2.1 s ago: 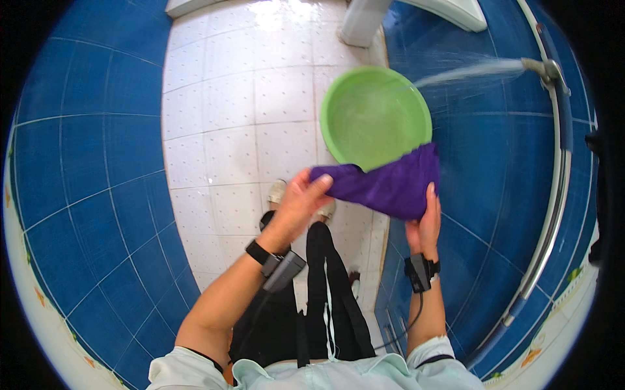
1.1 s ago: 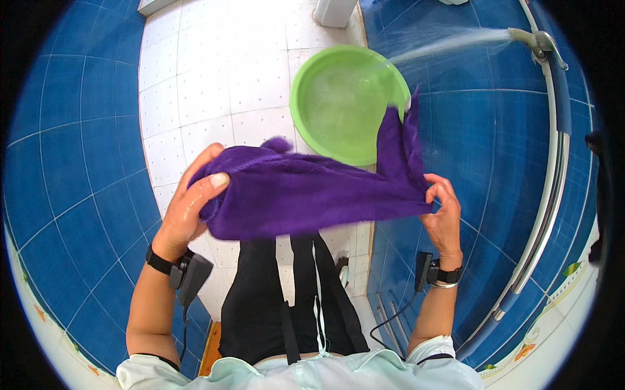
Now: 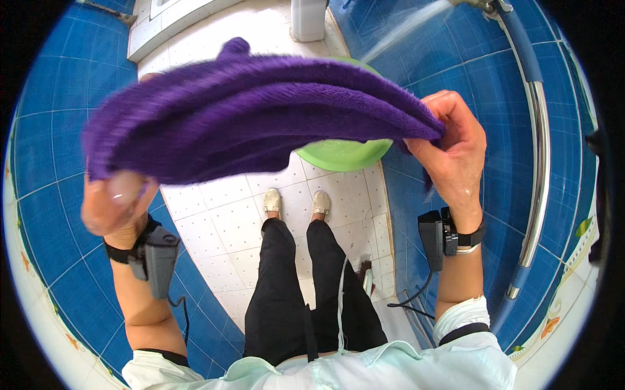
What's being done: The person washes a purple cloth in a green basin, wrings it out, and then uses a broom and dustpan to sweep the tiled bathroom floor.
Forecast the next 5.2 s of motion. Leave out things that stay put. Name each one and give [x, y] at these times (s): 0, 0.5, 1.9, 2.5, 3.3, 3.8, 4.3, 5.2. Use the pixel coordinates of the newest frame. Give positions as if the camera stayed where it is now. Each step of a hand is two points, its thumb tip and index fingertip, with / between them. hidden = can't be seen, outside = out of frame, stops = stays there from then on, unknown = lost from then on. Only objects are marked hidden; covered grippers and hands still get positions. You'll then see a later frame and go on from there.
purple cloth: [259, 112] [345, 122] [333, 111] [323, 122] [341, 135] [333, 145] [334, 149] [317, 120]
metal faucet lever: [501, 7] [501, 7] [501, 7] [501, 7] [501, 7] outside hidden hidden
left hand: [167, 170]/[183, 133] [309, 158]/[316, 146] [306, 96]/[291, 80] [313, 130]/[317, 149] [326, 121]/[340, 125] [327, 141]/[336, 141] [329, 141]/[337, 140] [313, 102]/[326, 114]
right hand: [407, 133]/[421, 123] [359, 178]/[356, 161] [365, 123]/[372, 107] [339, 147]/[342, 135] [359, 149]/[360, 127] outside unknown

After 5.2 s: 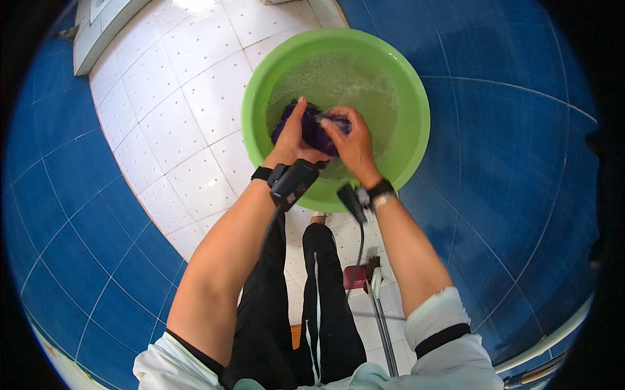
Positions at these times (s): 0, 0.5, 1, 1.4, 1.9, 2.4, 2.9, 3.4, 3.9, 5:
purple cloth: [314, 129] [315, 126] [318, 109] [321, 118] [324, 133] [316, 131] [328, 119] [329, 125] [371, 192] [339, 230]
left hand: [305, 99]/[326, 113] [320, 117]/[331, 117] [308, 100]/[328, 114] [327, 118]/[340, 126] [292, 114]/[304, 127] [301, 101]/[317, 117] [295, 97]/[303, 106] [303, 131]/[305, 111] [363, 183]/[384, 158] [325, 208]/[322, 139]
right hand: [322, 122]/[337, 110] [337, 98]/[344, 98] [337, 109]/[348, 96] [311, 159]/[321, 146] [342, 114]/[357, 99] [295, 149]/[306, 146] [353, 91]/[362, 98] [360, 114]/[366, 104] [371, 228]/[375, 190] [361, 269]/[368, 229]

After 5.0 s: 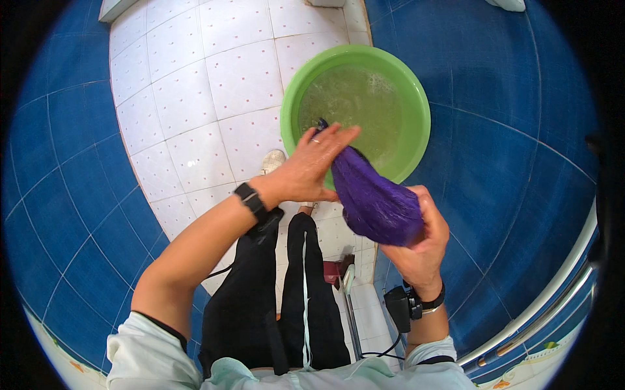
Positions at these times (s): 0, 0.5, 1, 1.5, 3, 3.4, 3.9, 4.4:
purple cloth: [371, 195] [355, 116] [364, 118] [404, 172] [412, 175] [404, 174] [370, 196] [402, 177]
left hand: [347, 185]/[360, 130] [332, 127]/[351, 100] [356, 129]/[340, 127] [381, 154]/[392, 163] [402, 158]/[431, 178] [411, 198]/[403, 173] [365, 156]/[386, 178] [395, 154]/[384, 130]
right hand: [383, 227]/[394, 195] [372, 124]/[382, 111] [393, 150]/[398, 136] [445, 193]/[452, 163] [470, 144]/[432, 102] [415, 131]/[422, 132] [379, 198]/[386, 192] [437, 175]/[436, 177]

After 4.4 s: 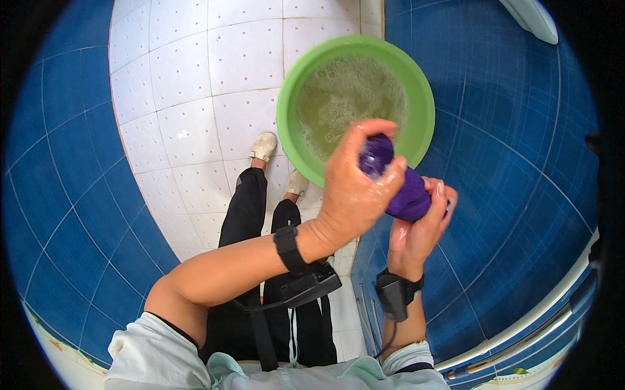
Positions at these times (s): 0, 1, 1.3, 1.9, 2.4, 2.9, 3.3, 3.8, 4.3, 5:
purple cloth: [400, 185] [385, 207] [388, 261] [390, 299] [421, 364] [381, 368] [296, 363] [179, 270] [151, 263] [156, 291]
green plastic basin: [354, 112] [354, 112] [354, 112] [354, 112] [354, 112] [354, 112] [354, 112] [354, 112] [362, 127] [199, 151]
left hand: [397, 162]/[390, 134] [406, 283]/[403, 279] [389, 332]/[388, 323] [372, 328]/[382, 316] [387, 384]/[393, 381] [106, 289]/[106, 271] [200, 369]/[182, 364] [164, 268]/[189, 243] [139, 250]/[154, 241] [142, 283]/[152, 277]
right hand: [436, 188]/[434, 190] [360, 169]/[379, 191] [368, 187]/[389, 223] [360, 238]/[388, 280] [464, 328]/[442, 338] [419, 373]/[398, 378] [310, 366]/[318, 362] [355, 195]/[356, 190] [367, 178]/[370, 171] [247, 208]/[254, 195]

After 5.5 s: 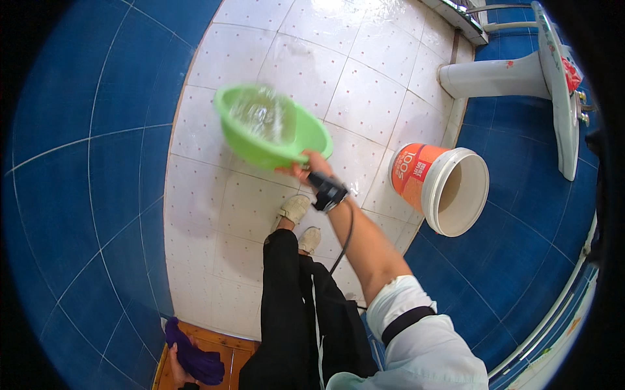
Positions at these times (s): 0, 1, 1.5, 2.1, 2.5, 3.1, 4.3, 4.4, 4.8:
purple cloth: [193, 356] [263, 232] [162, 272] [154, 318] [162, 322] [157, 326] [159, 320] [156, 320] [157, 314]
green plastic basin: [273, 129] [342, 162] [186, 231] [181, 280] [180, 287] [170, 286] [183, 284] [180, 281] [180, 275]
white and orange bucket: [439, 185] [439, 185] [440, 180] [417, 211] [398, 206] [391, 189] [396, 182] [396, 182] [408, 170]
left hand: [174, 342]/[185, 338] [264, 204]/[266, 199] [163, 263]/[139, 251] [153, 310]/[133, 301] [156, 314]/[142, 308] [152, 319]/[137, 314] [156, 314]/[143, 305] [152, 313]/[139, 304] [154, 306]/[139, 298]
right hand: [301, 152]/[292, 155] [367, 226]/[362, 205] [436, 216]/[430, 213] [415, 253]/[412, 251] [429, 217]/[423, 222] [434, 154]/[431, 164] [404, 218]/[421, 204] [410, 222]/[423, 219] [419, 219]/[408, 227]

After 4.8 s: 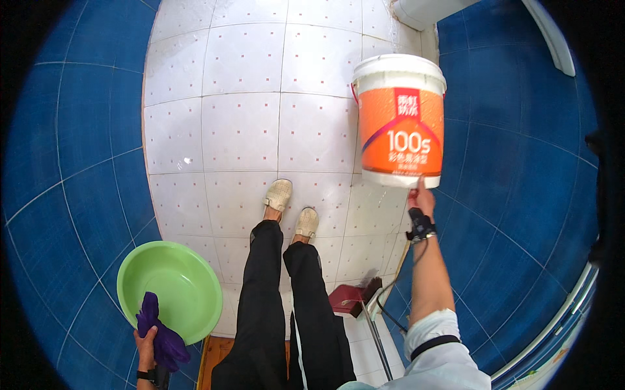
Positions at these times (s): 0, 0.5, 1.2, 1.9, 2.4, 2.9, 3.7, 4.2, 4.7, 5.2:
purple cloth: [161, 334] [166, 331] [165, 326] [159, 323] [146, 317] [137, 310] [131, 321] [105, 330] [103, 302] [111, 334]
green plastic basin: [170, 293] [176, 286] [175, 284] [170, 284] [159, 271] [154, 261] [145, 266] [124, 290] [146, 266] [133, 309]
white and orange bucket: [400, 121] [406, 148] [375, 192] [432, 143] [441, 123] stops
broom and maroon dustpan set: [352, 299] [352, 299] [352, 299] [352, 299] [352, 299] [352, 299] [352, 299] [357, 306] [365, 331] [368, 336]
left hand: [154, 327]/[143, 322] [158, 324]/[149, 319] [157, 321]/[145, 315] [150, 318]/[139, 312] [140, 312]/[129, 302] [132, 305]/[113, 290] [127, 321]/[98, 299] [102, 324]/[89, 306] [104, 306]/[92, 277] [117, 340]/[79, 309]
right hand: [426, 174]/[415, 187] [445, 203]/[436, 208] [375, 189]/[377, 153] [437, 201]/[444, 192] [414, 231]/[419, 219] [398, 294]/[400, 286] [384, 352]/[384, 347] [377, 378]/[386, 374] outside outside

